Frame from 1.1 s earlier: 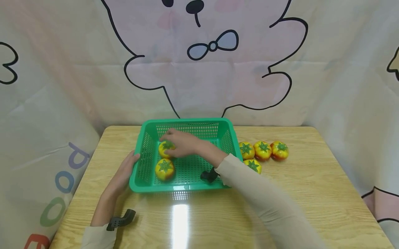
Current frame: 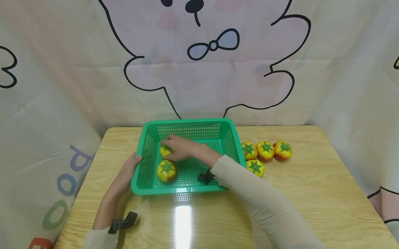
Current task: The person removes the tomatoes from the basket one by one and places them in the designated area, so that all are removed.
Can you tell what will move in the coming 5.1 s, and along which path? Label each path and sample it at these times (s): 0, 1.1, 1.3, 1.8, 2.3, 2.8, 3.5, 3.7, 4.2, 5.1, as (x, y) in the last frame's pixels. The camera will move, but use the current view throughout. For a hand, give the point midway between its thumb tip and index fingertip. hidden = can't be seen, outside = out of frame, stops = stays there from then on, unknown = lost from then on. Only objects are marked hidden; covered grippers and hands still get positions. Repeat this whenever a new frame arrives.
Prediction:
yellow-red toy tomato: (167, 151) (170, 151) (170, 150) (171, 149) (177, 149) (179, 152) (189, 154) (193, 155) (202, 156) (221, 158)
right hand: (163, 151) (167, 151) (167, 151) (169, 150) (174, 151) (176, 154) (188, 157) (191, 157) (201, 158) (219, 162)

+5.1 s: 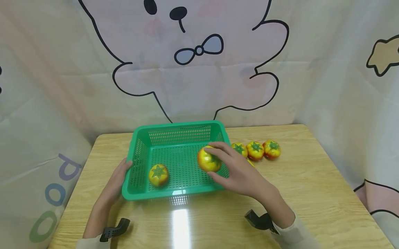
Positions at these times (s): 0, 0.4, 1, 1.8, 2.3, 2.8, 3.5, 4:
yellow-red toy tomato: (209, 159) (221, 161) (238, 161) (257, 159) (263, 161) (267, 163) (265, 166) (264, 167)
right hand: (208, 163) (220, 165) (239, 164) (258, 163) (265, 163) (267, 164) (265, 167) (264, 168)

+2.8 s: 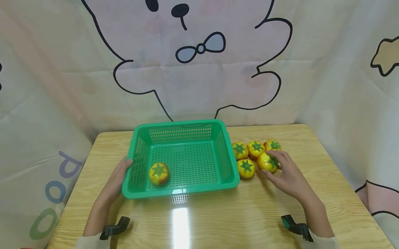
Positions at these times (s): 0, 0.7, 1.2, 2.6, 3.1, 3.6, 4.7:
right hand: (269, 164) (266, 167) (265, 168) (263, 167) (262, 165) (254, 159) (221, 149)

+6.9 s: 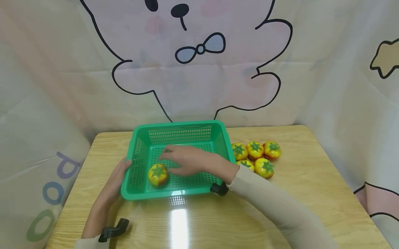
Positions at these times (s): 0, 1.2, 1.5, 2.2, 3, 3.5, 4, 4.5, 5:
yellow-red toy tomato: (158, 175) (156, 176) (156, 176) (156, 176) (160, 172) (169, 167) (180, 165) (186, 162) (199, 158)
right hand: (166, 167) (155, 180) (154, 180) (153, 181) (159, 179) (168, 171) (179, 169) (184, 165) (197, 162)

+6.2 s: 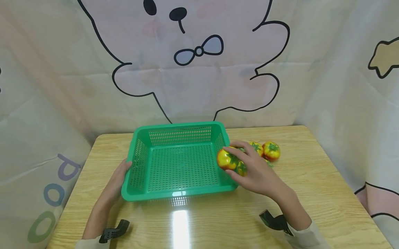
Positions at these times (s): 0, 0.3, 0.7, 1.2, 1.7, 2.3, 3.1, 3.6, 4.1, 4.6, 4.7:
yellow-red toy tomato: (228, 158) (238, 158) (246, 158) (252, 158) (266, 155) (277, 154) (281, 159) (282, 163) (281, 166) stops
right hand: (227, 162) (239, 161) (247, 161) (254, 161) (269, 157) (279, 155) (282, 160) (283, 163) (281, 166) stops

